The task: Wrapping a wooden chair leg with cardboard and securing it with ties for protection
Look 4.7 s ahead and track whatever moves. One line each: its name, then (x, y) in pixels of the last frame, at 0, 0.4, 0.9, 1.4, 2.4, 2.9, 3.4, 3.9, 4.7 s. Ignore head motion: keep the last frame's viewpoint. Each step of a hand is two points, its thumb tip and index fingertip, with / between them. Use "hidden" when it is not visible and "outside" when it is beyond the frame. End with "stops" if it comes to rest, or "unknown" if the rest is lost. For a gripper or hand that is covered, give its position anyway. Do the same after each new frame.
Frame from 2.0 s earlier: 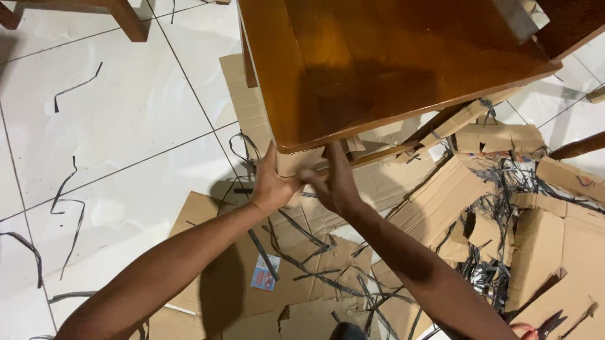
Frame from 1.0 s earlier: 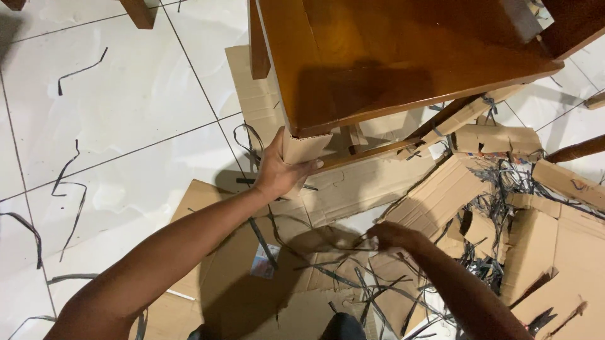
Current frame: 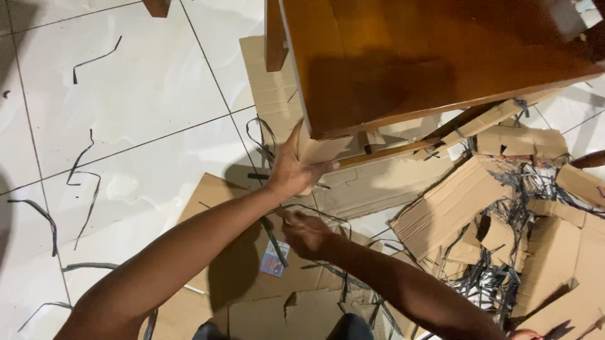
black plastic tie strip: hidden hidden hidden hidden (282, 235) (302, 259) (298, 256) (302, 305) (303, 310)
long looped black tie strip: (260, 137) (259, 139) (315, 231) (379, 238) stops
left hand: (338, 171)/(321, 123) (339, 166)/(314, 113) (339, 169)/(320, 118) (335, 170)/(317, 128) (331, 170)/(311, 117) (335, 165)/(312, 112) (336, 166)/(314, 113) (340, 165)/(312, 112) (340, 166)/(307, 117)
right hand: (284, 241)/(287, 236) (300, 264)/(306, 260) (403, 254)/(418, 256) (299, 239)/(294, 231) (312, 258)/(312, 259) (316, 302)/(318, 308) (308, 311)/(321, 314) (381, 318)/(376, 311) (285, 305)/(285, 280)

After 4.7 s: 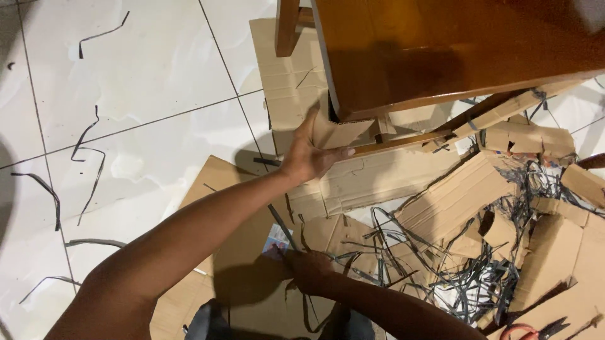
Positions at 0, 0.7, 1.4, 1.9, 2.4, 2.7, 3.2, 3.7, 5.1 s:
folded cardboard sleeve: (338, 134) (339, 134) (335, 132) (335, 133) (335, 133) (332, 133) (331, 134) (327, 145) (337, 133)
black plastic tie strip: (304, 295) (380, 140) (354, 176) (362, 153) (354, 179) (351, 173) (351, 173) (353, 167) (323, 144)
left hand: (353, 150)/(320, 99) (355, 149)/(329, 110) (335, 112)/(343, 102) (331, 103)/(344, 98) (325, 107)/(338, 104) (330, 121)/(338, 112) (331, 160)/(317, 97) (307, 109)/(309, 106) (329, 155)/(328, 161)
right hand: (288, 288)/(289, 264) (383, 134)/(384, 117) (312, 145)/(323, 112) (331, 149)/(348, 127) (313, 153)/(323, 120) (308, 154)/(318, 126) (322, 145)/(331, 129) (313, 149)/(320, 132) (329, 143)/(350, 136)

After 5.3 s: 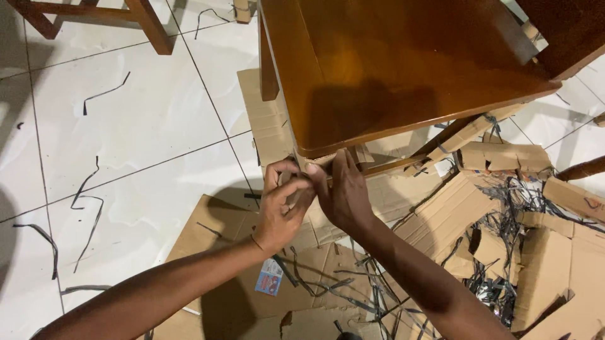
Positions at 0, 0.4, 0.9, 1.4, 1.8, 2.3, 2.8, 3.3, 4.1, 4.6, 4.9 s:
black plastic tie strip: (306, 173) (315, 177) (324, 180) (316, 177) (317, 178) (313, 179) (310, 175) (309, 174) (311, 185) (310, 187) (313, 179)
left hand: (310, 184)/(311, 190) (319, 184)/(315, 189) (322, 184)/(322, 187) (323, 185)/(323, 188) (323, 187)/(321, 191) (322, 188)/(322, 191) (324, 197)/(322, 197) (310, 181)/(307, 177) (299, 178)/(304, 182) (307, 173)/(306, 180) (306, 174)/(305, 179)
right hand: (309, 169)/(328, 164) (334, 172)/(335, 165) (337, 167)/(340, 173) (327, 175)/(327, 174) (327, 167)/(325, 167) (319, 179)/(316, 175) (309, 180)/(311, 175) (316, 182)/(317, 175) (324, 206)/(319, 208) (320, 200)/(316, 203) (326, 187)/(325, 188)

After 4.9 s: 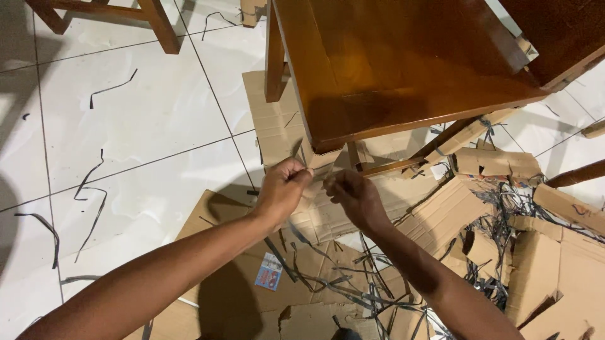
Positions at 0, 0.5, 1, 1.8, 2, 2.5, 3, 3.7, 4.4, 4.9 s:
right hand: (329, 184)/(327, 185) (326, 169)/(338, 171) (314, 180)/(320, 176) (318, 176)/(322, 175) (313, 174)/(321, 177) (324, 167)/(327, 176) (319, 178)/(327, 175) (329, 170)/(331, 173) (352, 157)/(350, 168) (348, 154)/(345, 168)

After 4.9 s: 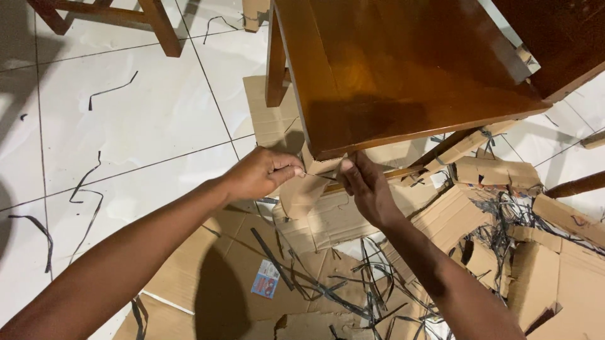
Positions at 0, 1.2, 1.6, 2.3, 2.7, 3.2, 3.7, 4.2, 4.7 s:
black plastic tie strip: (321, 176) (308, 173) (313, 177) (308, 184) (309, 185) (309, 185) (307, 185) (309, 178) (307, 176)
left hand: (298, 169)/(303, 176) (295, 167)/(290, 176) (295, 176)/(302, 179) (305, 184)/(312, 181) (302, 189)/(310, 183) (310, 202)/(316, 199) (297, 194)/(306, 192) (300, 178)/(308, 174) (303, 176)/(306, 176)
right hand: (346, 160)/(342, 174) (314, 186)/(312, 202) (325, 183)/(327, 195) (307, 191)/(307, 194) (318, 186)/(318, 185) (307, 184)/(307, 183) (313, 185)/(305, 181) (313, 181)/(309, 179) (315, 178)/(312, 183)

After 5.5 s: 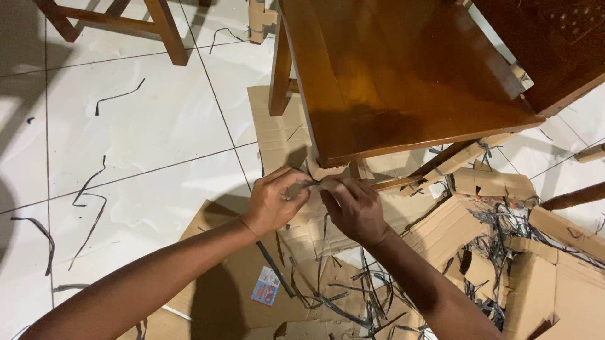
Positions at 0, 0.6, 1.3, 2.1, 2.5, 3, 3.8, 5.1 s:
right hand: (322, 188)/(321, 186) (320, 191)/(319, 194) (319, 191)/(317, 189) (310, 194)/(315, 189) (313, 191)/(315, 193) (314, 189)/(315, 190) (319, 186)/(320, 187) (319, 187)/(313, 186)

